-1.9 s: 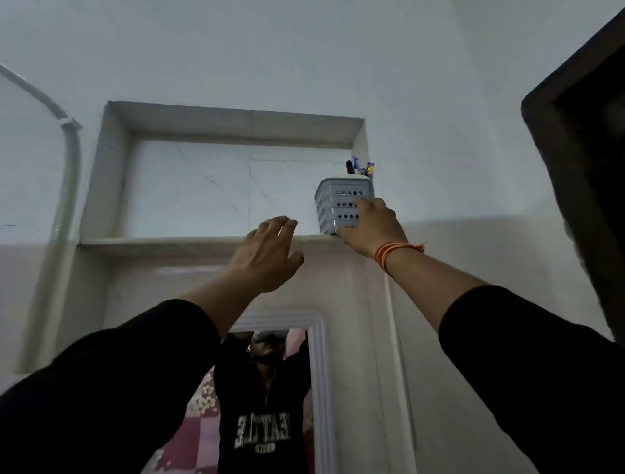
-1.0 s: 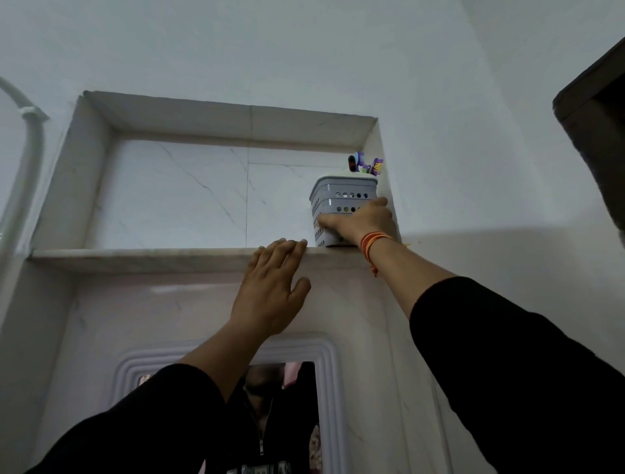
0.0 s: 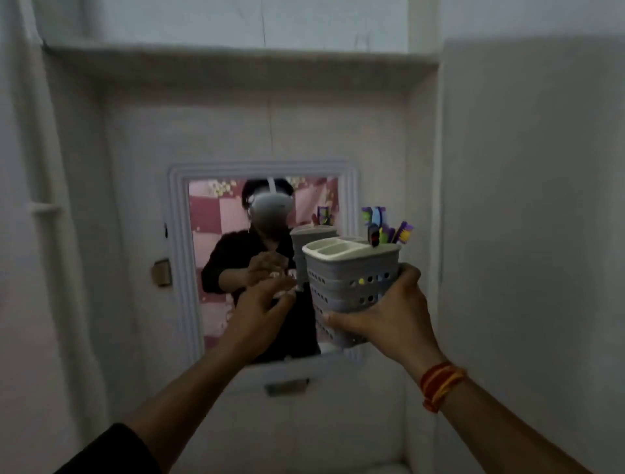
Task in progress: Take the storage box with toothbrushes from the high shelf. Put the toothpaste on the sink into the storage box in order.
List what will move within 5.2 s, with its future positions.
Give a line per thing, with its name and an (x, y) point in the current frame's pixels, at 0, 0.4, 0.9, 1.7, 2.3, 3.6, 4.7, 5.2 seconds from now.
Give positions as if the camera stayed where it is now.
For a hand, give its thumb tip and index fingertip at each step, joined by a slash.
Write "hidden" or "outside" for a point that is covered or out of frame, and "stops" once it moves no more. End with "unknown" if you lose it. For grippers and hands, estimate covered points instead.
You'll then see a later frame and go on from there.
gray toothbrush storage box: (353, 288) (364, 447) outside outside outside outside outside outside
left hand: (292, 291)/(300, 285) (307, 455)/(311, 444) outside outside outside outside outside/(346, 473) outside
right hand: (325, 318)/(383, 265) outside/(393, 446) outside outside outside outside outside outside

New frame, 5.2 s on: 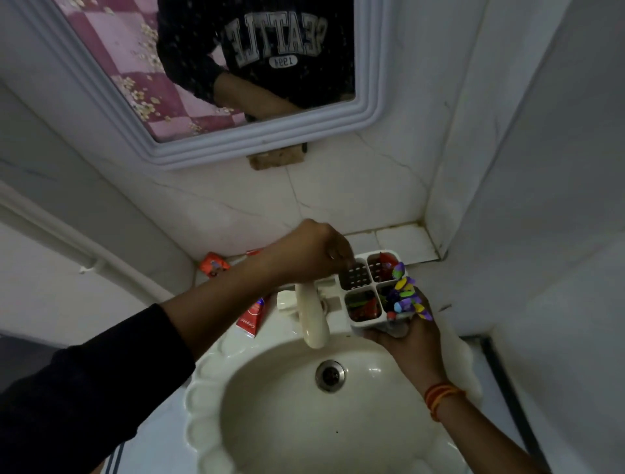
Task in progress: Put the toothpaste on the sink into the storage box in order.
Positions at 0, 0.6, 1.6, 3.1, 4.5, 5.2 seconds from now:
red and blue Colgate tube: (253, 315) (274, 277) (360, 308) (356, 301) stops
wide red printed toothpaste tube: (214, 265) (214, 265) (214, 265) (326, 230) (349, 275) (349, 275)
slim orange-red toothpaste tube: (255, 252) (255, 252) (255, 252) (255, 252) (337, 236) (352, 269)
left hand: (343, 265)/(350, 261) (275, 287)/(269, 280) (378, 285)/(361, 283) (336, 241)/(327, 241) (344, 239)/(331, 233) (327, 254)/(344, 248)

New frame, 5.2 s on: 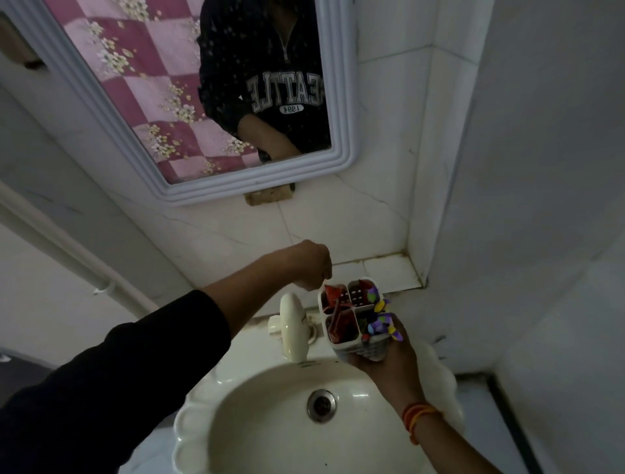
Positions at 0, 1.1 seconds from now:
gray toothbrush storage box: (354, 318) (388, 255)
left hand: (311, 278)/(328, 274) (356, 239)/(355, 241)
right hand: (340, 358)/(367, 316) (389, 281)/(410, 257)

